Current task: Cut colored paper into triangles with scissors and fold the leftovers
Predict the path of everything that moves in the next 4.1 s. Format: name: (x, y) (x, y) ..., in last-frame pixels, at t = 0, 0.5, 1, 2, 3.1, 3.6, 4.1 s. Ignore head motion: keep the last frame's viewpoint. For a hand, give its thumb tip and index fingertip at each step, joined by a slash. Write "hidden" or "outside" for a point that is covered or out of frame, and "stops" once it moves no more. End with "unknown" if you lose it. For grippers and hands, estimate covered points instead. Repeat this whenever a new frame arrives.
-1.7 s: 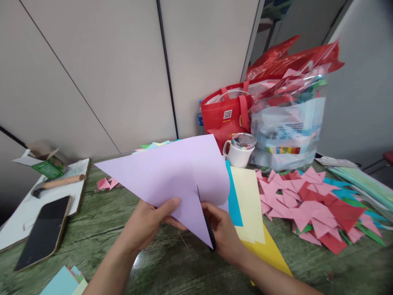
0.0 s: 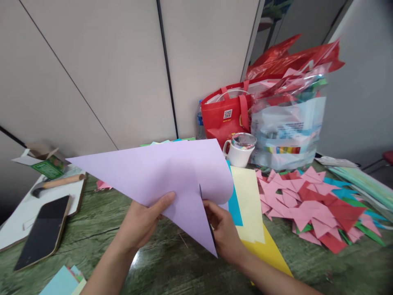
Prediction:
folded purple paper triangle: (169, 177) (170, 177) (171, 177) (175, 182) (171, 181) (177, 188) (177, 188)
black-handled scissors: (208, 220) (208, 220) (208, 217) (208, 210) (210, 212) (210, 186) (208, 186)
left hand: (176, 192)/(170, 175) (175, 192)/(170, 175) (175, 192)/(170, 175) (180, 195)/(175, 178) (172, 192)/(170, 191) (176, 197)/(176, 196) (176, 197)/(176, 195)
right hand: (188, 229)/(191, 211) (189, 227)/(192, 214) (190, 223)/(191, 212) (191, 224)/(195, 209) (194, 221)/(195, 210) (194, 218)/(198, 202) (195, 218)/(199, 205)

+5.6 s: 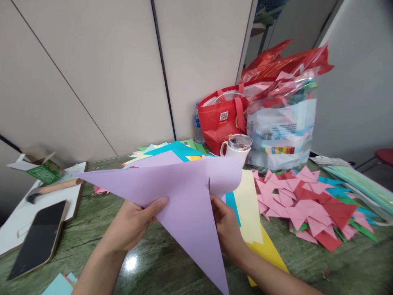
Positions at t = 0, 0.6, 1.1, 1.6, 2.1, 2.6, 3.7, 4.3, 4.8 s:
folded purple paper triangle: (179, 198) (179, 198) (181, 202) (183, 205) (184, 205) (185, 206) (184, 207) (117, 192) (143, 189)
black-handled scissors: (209, 185) (208, 183) (209, 185) (212, 184) (213, 185) (215, 193) (217, 206) (179, 274) (165, 290)
left hand: (168, 199)/(168, 190) (169, 199)/(169, 191) (172, 201)/(169, 195) (174, 203)/(172, 196) (174, 202)/(172, 196) (174, 206)/(172, 200) (174, 206)/(172, 200) (104, 199)/(99, 190) (126, 194)/(126, 189)
right hand: (195, 218)/(198, 201) (194, 217)/(197, 205) (197, 217)/(198, 202) (197, 213)/(201, 201) (198, 214)/(202, 203) (201, 210)/(202, 200) (205, 210)/(205, 203) (189, 265)/(180, 250) (184, 281)/(179, 264)

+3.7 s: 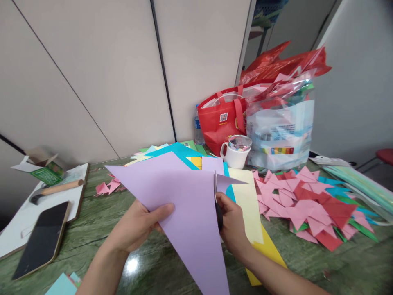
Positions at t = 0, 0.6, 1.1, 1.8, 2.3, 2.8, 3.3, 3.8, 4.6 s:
folded purple paper triangle: (185, 206) (126, 187) (151, 185) (175, 151) stops
black-handled scissors: (217, 205) (184, 261) (175, 269) (184, 277) stops
stack of multicolored paper strips: (247, 210) (247, 210) (247, 210) (228, 210) (222, 210) (229, 218) (223, 221) (218, 234) (196, 278)
left hand: (175, 205)/(174, 200) (108, 199)/(103, 191) (128, 195)/(128, 190) (195, 201)/(196, 202) (206, 211)/(205, 206) unknown
right hand: (206, 210)/(206, 203) (191, 264)/(181, 250) (186, 280)/(180, 264) (242, 207)/(246, 195) (228, 203)/(237, 188) (239, 224)/(238, 212) (231, 221)/(232, 207) (229, 218)/(230, 207) (228, 258)/(226, 255)

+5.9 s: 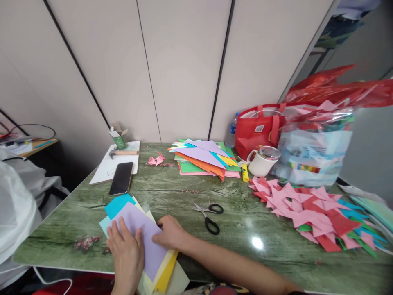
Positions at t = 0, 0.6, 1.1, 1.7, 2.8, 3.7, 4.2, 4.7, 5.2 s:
stack of multicolored paper strips: (142, 239) (138, 237) (180, 202) (189, 165) (148, 143) (165, 153) (157, 154) (180, 161) (169, 154)
cream paper strip: hidden hidden (206, 248) (216, 200) (196, 171) (206, 159) (222, 135) (184, 155) (174, 156)
left hand: (139, 227)/(121, 218) (136, 227)/(118, 217) (155, 182)/(171, 180) (189, 148)/(192, 140) (161, 142)/(160, 135) (156, 151)/(154, 144) (153, 147)/(153, 143) (158, 143)/(177, 140) (164, 143)/(170, 139)
right hand: (152, 240)/(155, 237) (146, 253)/(145, 243) (186, 200)/(178, 192) (197, 175)/(190, 169) (192, 166)/(188, 175) (208, 156)/(208, 167) (239, 142)/(241, 149) (201, 157)/(200, 156) (205, 155)/(210, 150)

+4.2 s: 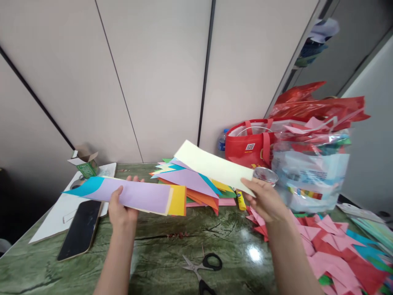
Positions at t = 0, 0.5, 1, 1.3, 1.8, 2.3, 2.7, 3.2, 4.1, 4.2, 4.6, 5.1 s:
stack of multicolored paper strips: (132, 195) (162, 209) (146, 199) (132, 186) (145, 190) (160, 187) (159, 191) (154, 191) (175, 205) (180, 204) (180, 206) (176, 208)
cream paper strip: (215, 167) (168, 198) (154, 201) (149, 198) (158, 206) (169, 202) (170, 205) (169, 201) (180, 214) (183, 228) (185, 215) (181, 217)
left hand: (126, 188)/(127, 180) (131, 186)/(159, 175) (138, 185)/(149, 176) (143, 193)/(153, 174) (146, 193)/(156, 174) (172, 204)/(168, 179) (178, 203)/(173, 179) (183, 209)/(177, 184) (188, 211)/(173, 180) (188, 211)/(170, 179) (190, 213)/(172, 180) (185, 209)/(180, 185)
right hand: (238, 181)/(240, 186) (190, 202)/(190, 194) (196, 198)/(202, 186) (188, 200)/(181, 208) (182, 211)/(179, 205) (186, 210)/(187, 199) (191, 210)/(191, 205) (191, 206)/(184, 204) (189, 208)/(178, 212) (190, 209)/(179, 214) (191, 207)/(178, 211) (192, 206)/(180, 211)

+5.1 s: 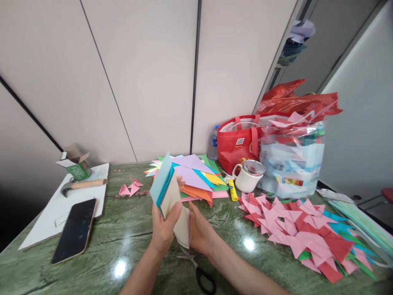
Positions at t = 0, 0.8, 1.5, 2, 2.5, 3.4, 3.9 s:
stack of multicolored paper strips: (171, 201) (180, 198) (180, 213) (192, 228) (186, 225) (189, 217) (189, 205)
cream paper strip: (176, 209) (187, 223) (181, 218) (191, 233) (185, 228) (198, 253) hidden
light blue paper strip: hidden hidden (169, 160) (205, 166) (238, 170) (188, 207) (188, 201)
left hand: (179, 200)/(174, 178) (184, 202)/(168, 178) (191, 201)/(195, 194) (205, 225)/(216, 222) (187, 191)/(206, 208) (189, 199)/(192, 194) (199, 201)/(199, 189)
right hand: (187, 199)/(175, 204) (189, 201)/(180, 203) (203, 198)/(202, 201) (214, 163)/(214, 165) (241, 142)/(241, 141) (200, 192)/(199, 180) (213, 223)/(211, 212)

